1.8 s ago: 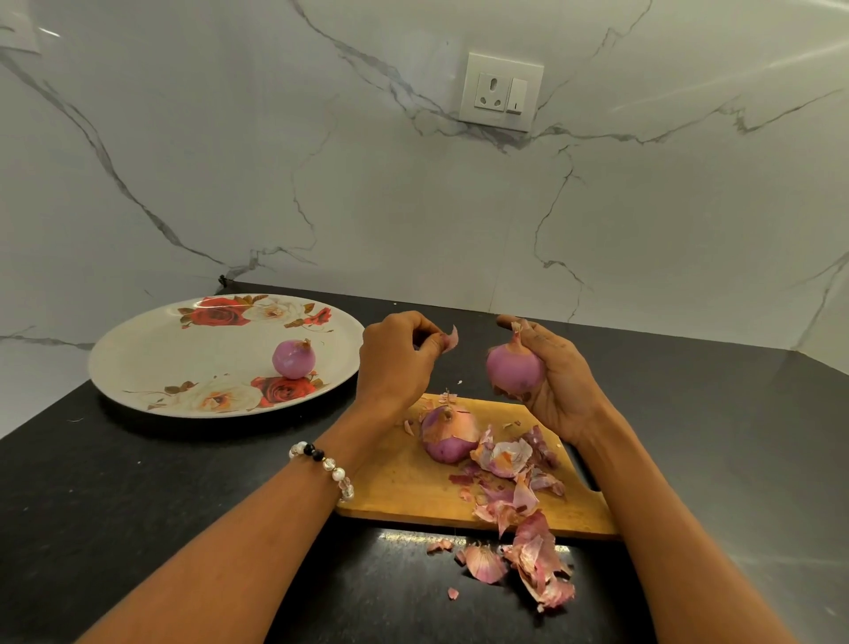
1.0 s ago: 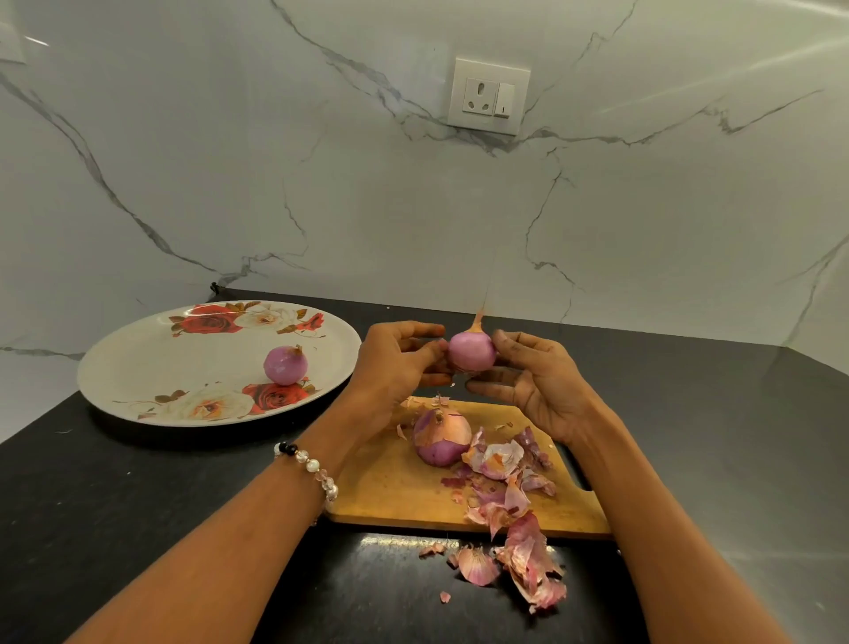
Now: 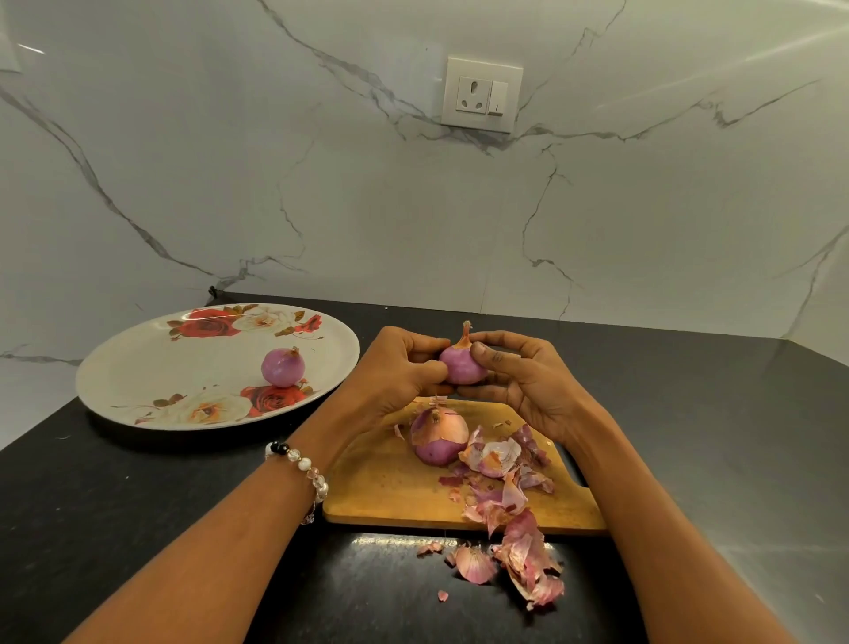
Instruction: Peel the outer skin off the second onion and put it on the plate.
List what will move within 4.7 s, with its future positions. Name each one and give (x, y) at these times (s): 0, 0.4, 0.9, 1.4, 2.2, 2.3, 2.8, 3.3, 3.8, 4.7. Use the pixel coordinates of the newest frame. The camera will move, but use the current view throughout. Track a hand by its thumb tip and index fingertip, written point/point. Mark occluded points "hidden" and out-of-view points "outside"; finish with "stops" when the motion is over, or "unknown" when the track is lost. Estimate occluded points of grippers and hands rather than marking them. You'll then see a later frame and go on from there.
small red onion with stem: (463, 363) (467, 356) (478, 349) (495, 343) (476, 355) (478, 356) (481, 360) (472, 364) stops
left hand: (448, 368)/(456, 344) (442, 337)/(443, 341) (435, 346)/(434, 343) (425, 337)/(426, 331) (447, 349)/(447, 346) (444, 346)/(446, 345) (470, 348)/(458, 330) (437, 363)/(449, 341) (463, 370)/(457, 346) (458, 357)/(458, 358)
right hand: (475, 355)/(463, 345) (482, 348)/(471, 339) (483, 340)/(481, 328) (504, 320)/(494, 317) (482, 359)/(470, 326) (483, 359)/(470, 325) (485, 360)/(469, 327) (471, 369)/(464, 332) stops

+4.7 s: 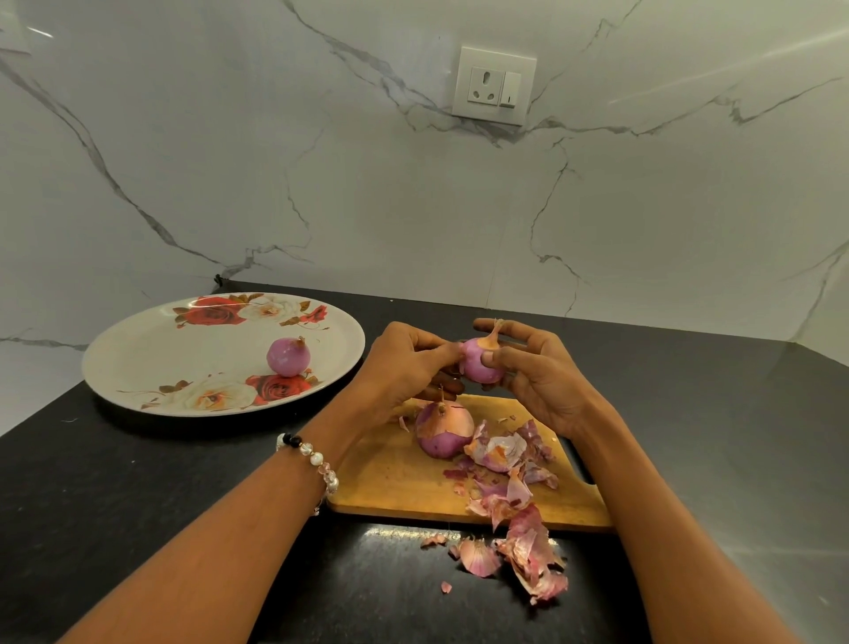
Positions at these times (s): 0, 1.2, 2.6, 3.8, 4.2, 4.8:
small red onion with stem: (483, 360) (487, 351) (513, 336) (478, 345) stops
left hand: (465, 351)/(465, 352) (453, 334)/(453, 346) (432, 335)/(427, 342) (478, 345)/(465, 328) (452, 348)/(456, 328) (457, 345)/(456, 330)
right hand: (478, 361)/(473, 327) (495, 349)/(481, 327) (519, 313)/(510, 316) (488, 334)/(469, 324) stops

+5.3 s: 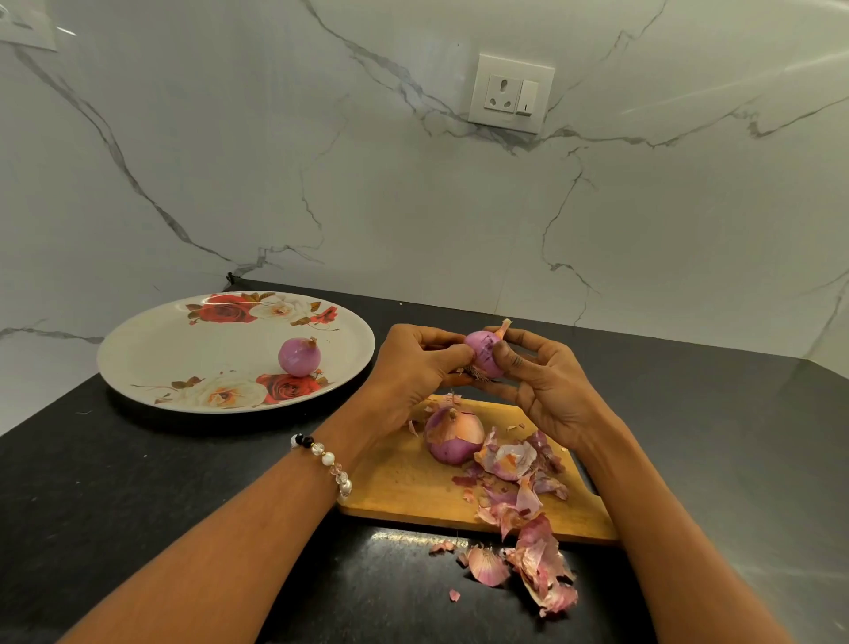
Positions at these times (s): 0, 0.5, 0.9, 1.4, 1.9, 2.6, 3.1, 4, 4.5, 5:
small red onion with stem: (486, 353) (493, 351) (497, 346) (492, 358) (493, 355) (490, 349) (521, 343) (487, 346) (490, 353) (485, 360)
left hand: (472, 351)/(469, 338) (469, 346)/(467, 334) (471, 345)/(470, 335) (478, 357)/(474, 336) (484, 351)/(477, 337) (461, 349)/(465, 332) (466, 345)/(467, 335) (488, 353)/(477, 317) (475, 363)/(478, 336) (477, 361)/(477, 341)
right hand: (497, 350)/(482, 335) (504, 346)/(486, 331) (518, 336)/(491, 321) (510, 347)/(486, 327) (509, 340)/(485, 324) (512, 340)/(489, 323) (545, 315)/(512, 322) (509, 330)/(489, 327) (510, 335)/(494, 332) (500, 347)/(490, 337)

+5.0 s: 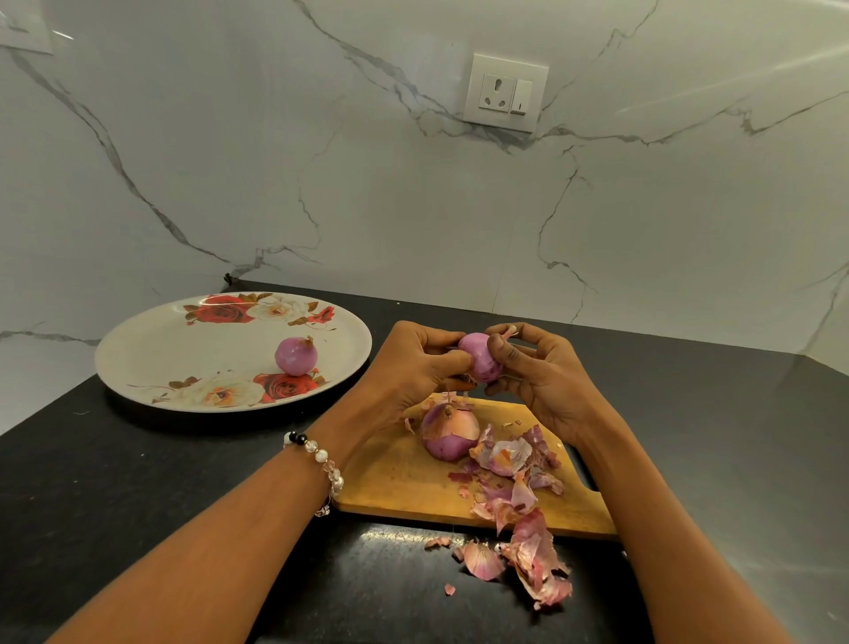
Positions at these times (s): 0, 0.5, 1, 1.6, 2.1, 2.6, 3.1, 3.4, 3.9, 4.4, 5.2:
small red onion with stem: (480, 357) (484, 354) (477, 355) (515, 338) (484, 351) (490, 347) (483, 348) stops
left hand: (473, 359)/(473, 338) (468, 343)/(467, 332) (458, 351)/(455, 340) (467, 345)/(473, 338) (481, 359)/(472, 322) (466, 345)/(469, 327) (467, 359)/(459, 340) (461, 355)/(462, 342) (452, 339)/(467, 331) (466, 344)/(461, 334) (462, 341)/(460, 337)
right hand: (495, 344)/(486, 334) (498, 341)/(491, 334) (491, 345)/(483, 330) (538, 330)/(522, 322) (508, 338)/(488, 332) (513, 335)/(491, 331) (505, 336)/(486, 331) (507, 336)/(487, 336) (495, 343)/(477, 325) (481, 363)/(473, 327) (480, 368)/(472, 327)

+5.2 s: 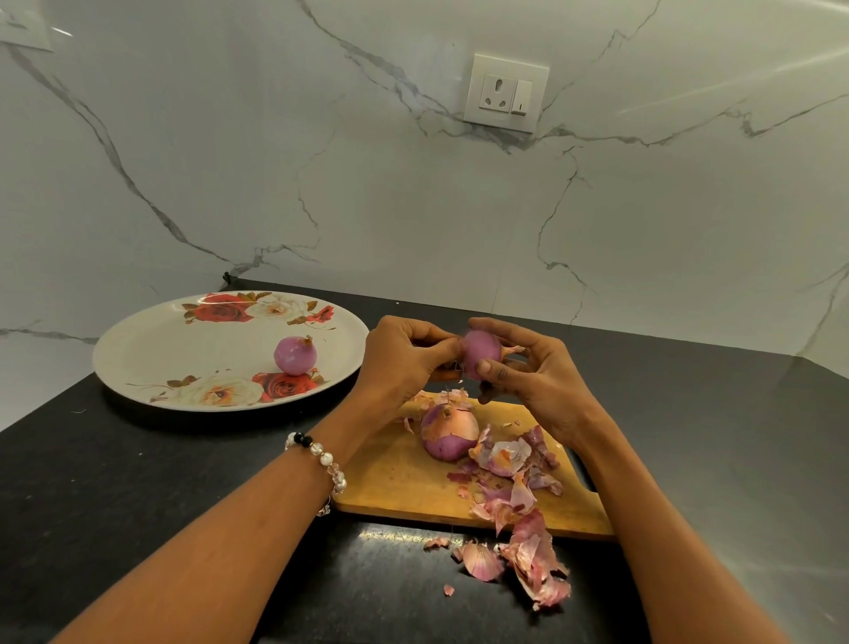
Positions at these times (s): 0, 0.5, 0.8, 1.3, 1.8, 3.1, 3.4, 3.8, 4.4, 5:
small red onion with stem: (482, 353) (481, 348) (483, 348) (494, 339) (487, 348) stops
left hand: (462, 341)/(459, 337) (455, 334)/(454, 337) (465, 339)/(461, 334) (459, 343)/(459, 340) (474, 343)/(470, 321) (468, 340)/(468, 329) (478, 346)/(473, 331) (465, 339)/(465, 327) (466, 344)/(464, 330) (467, 337)/(466, 323)
right hand: (479, 368)/(472, 328) (477, 368)/(472, 324) (475, 370)/(475, 324) (491, 356)/(488, 318) (490, 351)/(478, 326) (494, 343)/(476, 328) (495, 344)/(476, 328) (492, 343)/(475, 328) (486, 351)/(474, 328) (485, 352)/(473, 328)

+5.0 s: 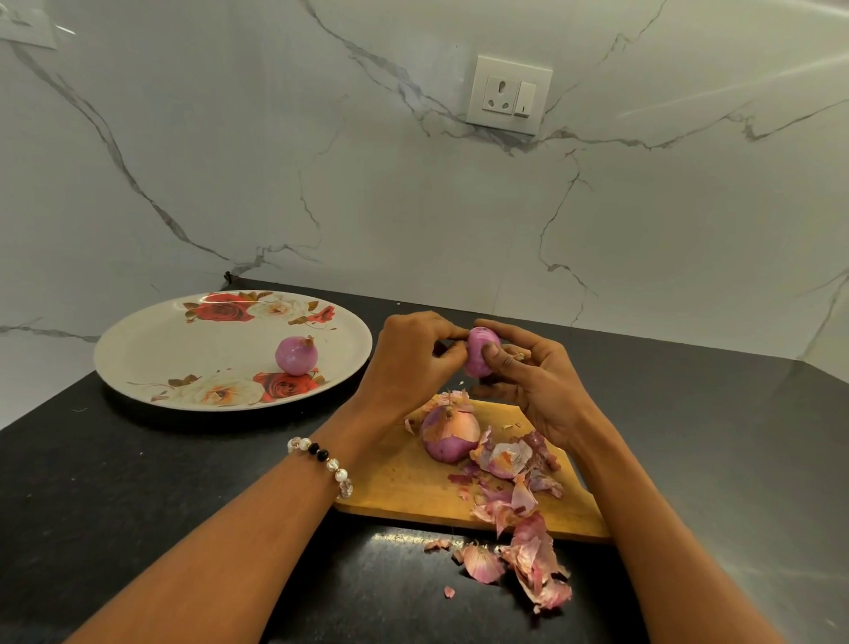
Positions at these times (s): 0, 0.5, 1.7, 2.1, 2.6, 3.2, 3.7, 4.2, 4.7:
left hand: (468, 339)/(468, 324) (462, 351)/(454, 347) (468, 347)/(460, 343) (450, 324)/(449, 329) (486, 350)/(485, 311) (450, 325)/(453, 323) (465, 341)/(468, 331) (460, 334)/(462, 322) (464, 345)/(466, 329)
right hand: (487, 353)/(475, 329) (478, 359)/(469, 331) (490, 353)/(480, 326) (498, 345)/(486, 319) (511, 327)/(481, 335) (479, 365)/(470, 326) (475, 377)/(467, 340) stops

